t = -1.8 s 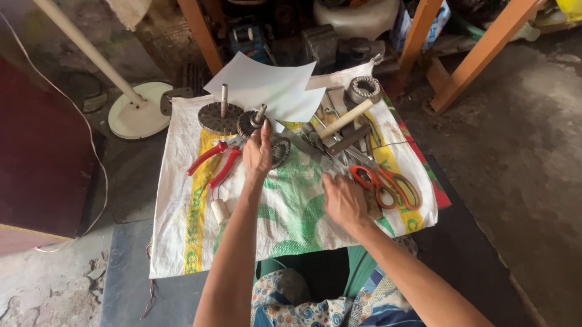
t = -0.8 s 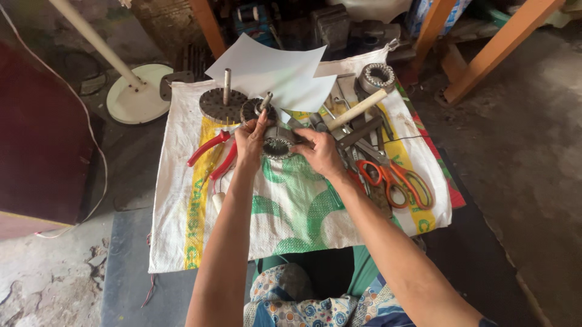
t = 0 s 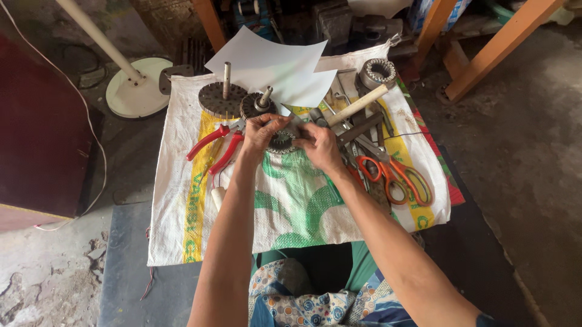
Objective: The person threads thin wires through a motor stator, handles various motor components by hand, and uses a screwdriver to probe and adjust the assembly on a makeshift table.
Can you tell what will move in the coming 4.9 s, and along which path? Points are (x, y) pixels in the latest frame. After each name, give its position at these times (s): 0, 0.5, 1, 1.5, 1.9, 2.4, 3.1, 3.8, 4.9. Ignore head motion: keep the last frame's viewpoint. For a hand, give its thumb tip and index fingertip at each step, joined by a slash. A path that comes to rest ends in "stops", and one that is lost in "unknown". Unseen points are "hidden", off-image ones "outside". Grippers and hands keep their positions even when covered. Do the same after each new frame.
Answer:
grey ring-shaped motor stator with white slot liners: (282, 139) (282, 136) (283, 135) (284, 135) (303, 118) (303, 120) (307, 129) (306, 108) (347, 73)
small dark slotted motor core with shaft: (257, 105) (257, 105) (257, 105) (257, 105) (257, 105) (257, 105) (257, 105) (257, 105) (269, 111)
left hand: (282, 122)/(284, 119) (271, 116)/(273, 119) (263, 132)/(268, 124) (265, 131)/(269, 131) (279, 110)/(280, 111) (269, 120)/(275, 114) (276, 123)/(273, 95) (268, 121)/(289, 116) (277, 100)/(267, 102)
right hand: (295, 141)/(294, 131) (295, 144)/(292, 126) (297, 136)/(295, 127) (302, 133)/(301, 126) (328, 116)/(323, 111) (324, 123)/(324, 106) (325, 149)/(329, 148) (319, 98)/(322, 88) (346, 71)/(360, 63)

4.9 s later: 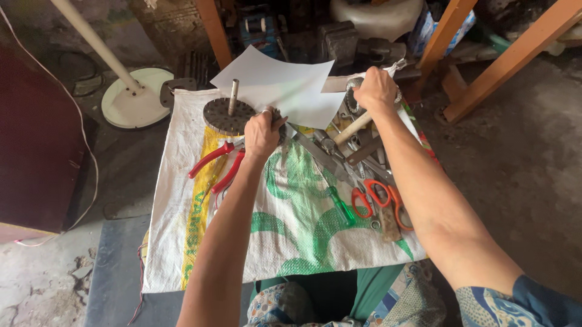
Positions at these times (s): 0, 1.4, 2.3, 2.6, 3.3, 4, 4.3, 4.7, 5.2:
small dark slotted motor core with shaft: (276, 127) (293, 166) (289, 161) (299, 162) (295, 164) (289, 165) (289, 167) (289, 172) (287, 176)
left hand: (285, 116)/(274, 118) (300, 185)/(264, 143) (286, 164)/(258, 135) (310, 177)/(295, 150) (308, 180)/(296, 157) (301, 184)/(288, 162) (305, 187)/(291, 161) (282, 155)/(274, 137) (276, 152)/(291, 151)
right hand: (354, 90)/(369, 83) (300, 170)/(297, 157) (315, 169)/(314, 164) (321, 174)/(318, 153) (313, 157)/(314, 157) (327, 138)/(325, 131) (298, 170)/(304, 169) (303, 168)/(299, 165) (296, 171)/(296, 165)

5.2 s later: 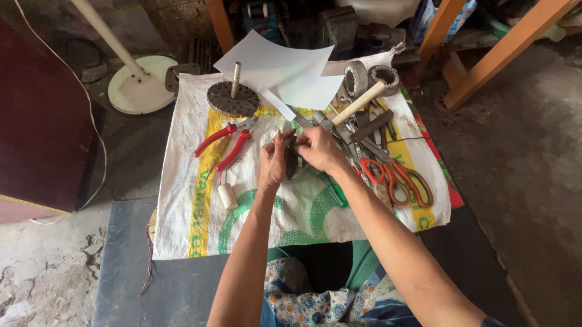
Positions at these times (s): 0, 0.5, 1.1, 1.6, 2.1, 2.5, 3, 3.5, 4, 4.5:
left hand: (279, 133)/(294, 133) (290, 125)/(300, 132) (279, 126)/(295, 133) (292, 132)/(302, 135) (281, 125)/(296, 133) stops
right hand: (298, 151)/(298, 146) (305, 146)/(306, 136) (327, 123)/(331, 109) (301, 157)/(300, 155) (313, 158)/(311, 153) (319, 153)/(319, 151) (319, 143)/(318, 142) (348, 121)/(341, 112) (318, 149)/(318, 148) (322, 145)/(318, 136)

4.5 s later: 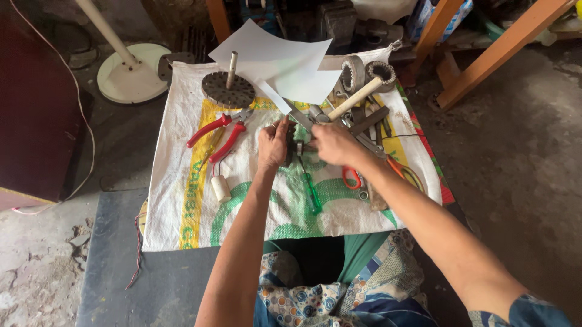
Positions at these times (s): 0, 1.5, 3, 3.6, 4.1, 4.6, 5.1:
left hand: (285, 119)/(291, 125) (287, 118)/(294, 123) (289, 116)/(295, 120) (286, 116)/(290, 119) (282, 116)/(293, 122) (295, 116)/(298, 115) (307, 153)/(280, 124)
right hand: (320, 140)/(317, 132) (319, 142)/(318, 144) (324, 139)/(324, 137) (326, 133)/(322, 135) (354, 96)/(356, 98) (343, 117)/(344, 113) (348, 130)/(347, 129)

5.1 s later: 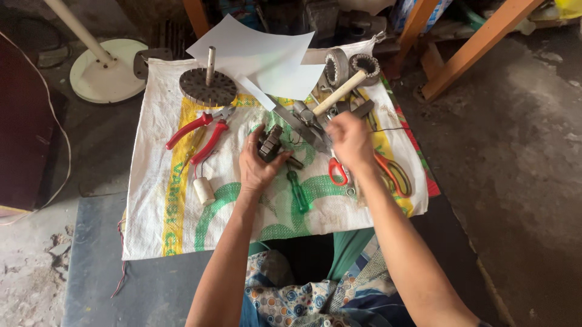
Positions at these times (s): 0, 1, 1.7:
flat dark metal file: (362, 110) (338, 123) (244, 129)
right hand: (333, 127)/(332, 126) (344, 127)/(350, 119) (290, 136)/(290, 133)

